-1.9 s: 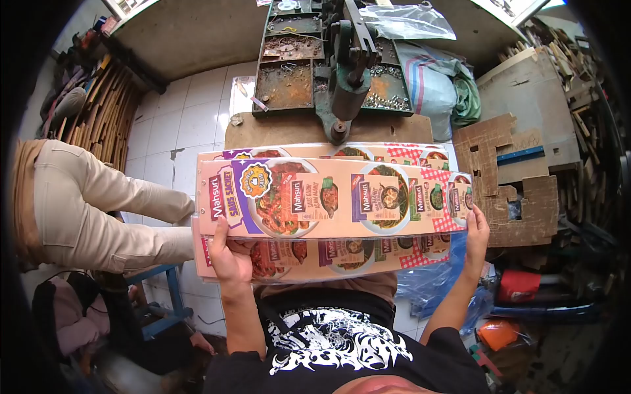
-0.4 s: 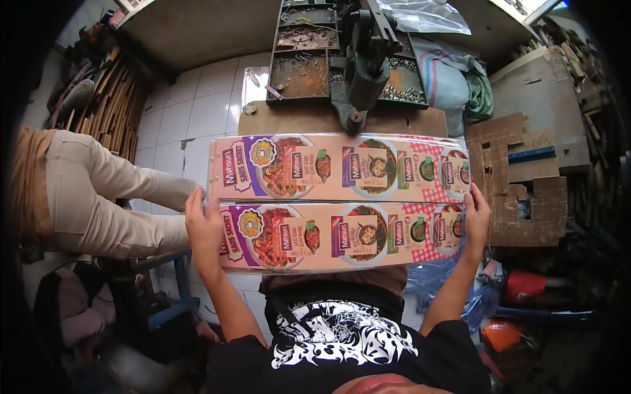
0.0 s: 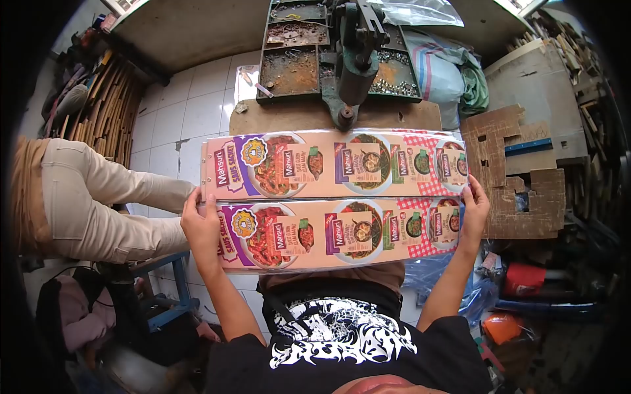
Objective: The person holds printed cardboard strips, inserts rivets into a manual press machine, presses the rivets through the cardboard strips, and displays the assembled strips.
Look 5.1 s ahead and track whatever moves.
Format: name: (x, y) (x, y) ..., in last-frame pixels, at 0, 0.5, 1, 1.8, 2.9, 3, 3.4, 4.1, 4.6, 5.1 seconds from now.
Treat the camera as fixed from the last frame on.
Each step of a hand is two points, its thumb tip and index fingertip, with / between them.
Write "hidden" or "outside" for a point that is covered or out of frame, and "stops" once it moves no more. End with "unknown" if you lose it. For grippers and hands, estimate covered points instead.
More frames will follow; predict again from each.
left hand: (208, 196)/(199, 189) (206, 195)/(199, 193) (209, 193)/(199, 188) (208, 193)/(201, 189) (235, 198)/(210, 178) (281, 205)/(259, 178) (303, 206)/(284, 179) stops
right hand: (466, 186)/(469, 176) (466, 184)/(467, 172) (470, 184)/(471, 171) (459, 183)/(460, 170) (464, 172)/(467, 157) (458, 152)/(458, 134) (424, 86)/(421, 78) (416, 86)/(414, 85) (417, 79)/(417, 76) (407, 96)/(400, 99)

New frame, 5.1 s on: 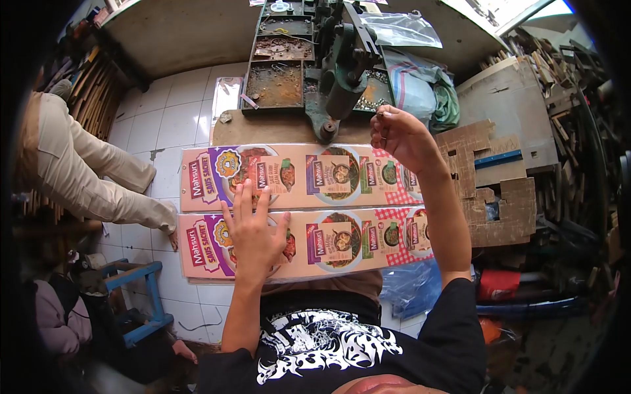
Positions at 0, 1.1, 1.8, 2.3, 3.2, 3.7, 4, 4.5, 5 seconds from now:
printed Mahsuri cardboard strip: (312, 242) (312, 242) (312, 242) (312, 242) (314, 244) (336, 232) (356, 219) (341, 222) (337, 230)
small metal rivet: (381, 115) (330, 125) stops
left hand: (284, 215)/(267, 190) (283, 216)/(266, 191) (282, 216)/(266, 191) (240, 226)/(233, 204) (188, 237)/(178, 232) (196, 224)/(196, 207) (225, 204)/(213, 186) (186, 225)/(200, 197) (240, 218)/(228, 203)
right hand: (389, 112)/(381, 115) (335, 122)/(338, 129) (341, 122)/(342, 123) (422, 192)/(422, 186) (450, 224)/(449, 221) (468, 230)/(466, 225) (489, 230)/(475, 224) (499, 260)/(494, 255) (478, 249)/(469, 239)

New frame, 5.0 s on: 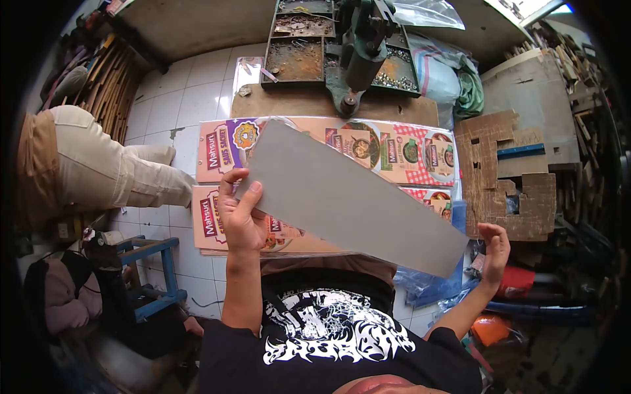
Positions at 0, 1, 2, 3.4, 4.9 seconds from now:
printed Mahsuri cardboard strip: (355, 205) (383, 184) (377, 167) (376, 162) (378, 167)
left hand: (255, 186)/(244, 171) (330, 131)/(330, 125) (320, 127)/(330, 127) stops
right hand: (498, 237)/(488, 226) (422, 209)/(424, 189) (421, 195)/(424, 176) stops

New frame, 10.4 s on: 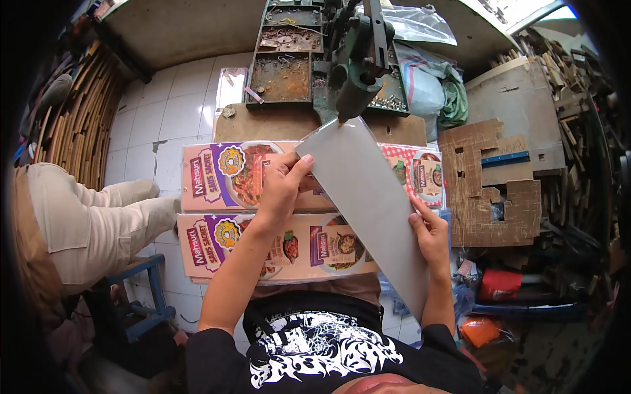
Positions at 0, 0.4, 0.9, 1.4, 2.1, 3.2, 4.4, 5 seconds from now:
left hand: (309, 156)/(321, 157) (309, 157)/(321, 158) (309, 158)/(320, 159) (310, 157)/(321, 158) (310, 158)/(321, 158) (309, 158)/(320, 161) (311, 171)/(321, 164) (311, 171)/(321, 166)
right hand: (412, 216)/(413, 197) (411, 216)/(413, 197) (411, 217)/(412, 198) (412, 217)/(413, 198) (412, 217)/(413, 198) (412, 216)/(413, 197) (396, 101)/(394, 97) (391, 96)/(390, 95)

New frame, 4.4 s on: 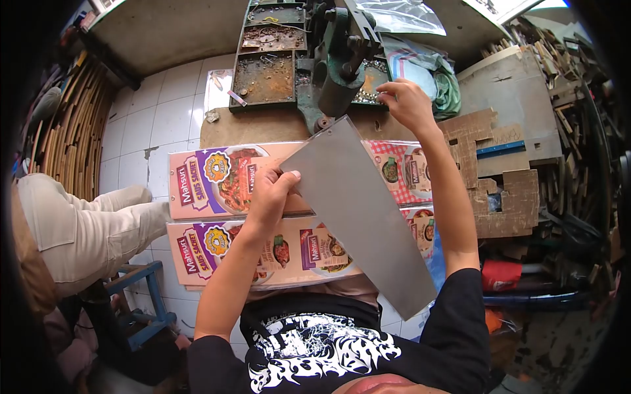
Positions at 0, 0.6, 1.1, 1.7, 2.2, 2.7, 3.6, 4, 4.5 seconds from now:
printed Mahsuri cardboard strip: (364, 214) (363, 216) (363, 216) (361, 217) (360, 218) (359, 219) (358, 217) (372, 211) (374, 198)
left hand: (296, 174)/(306, 166) (296, 174)/(306, 167) (296, 172)/(305, 169) (296, 173)/(307, 167) (295, 177)/(308, 165) (296, 180)/(308, 167) (298, 176)/(309, 168) (308, 161)/(317, 159) (314, 153)/(321, 147)
right hand: (384, 95)/(382, 91) (378, 91)/(377, 89) (377, 90)/(376, 88) (351, 107)/(347, 101) (336, 116)/(333, 108) (332, 125)/(340, 118) (384, 189)/(379, 166) (386, 199)/(392, 167) (388, 182)/(394, 151)

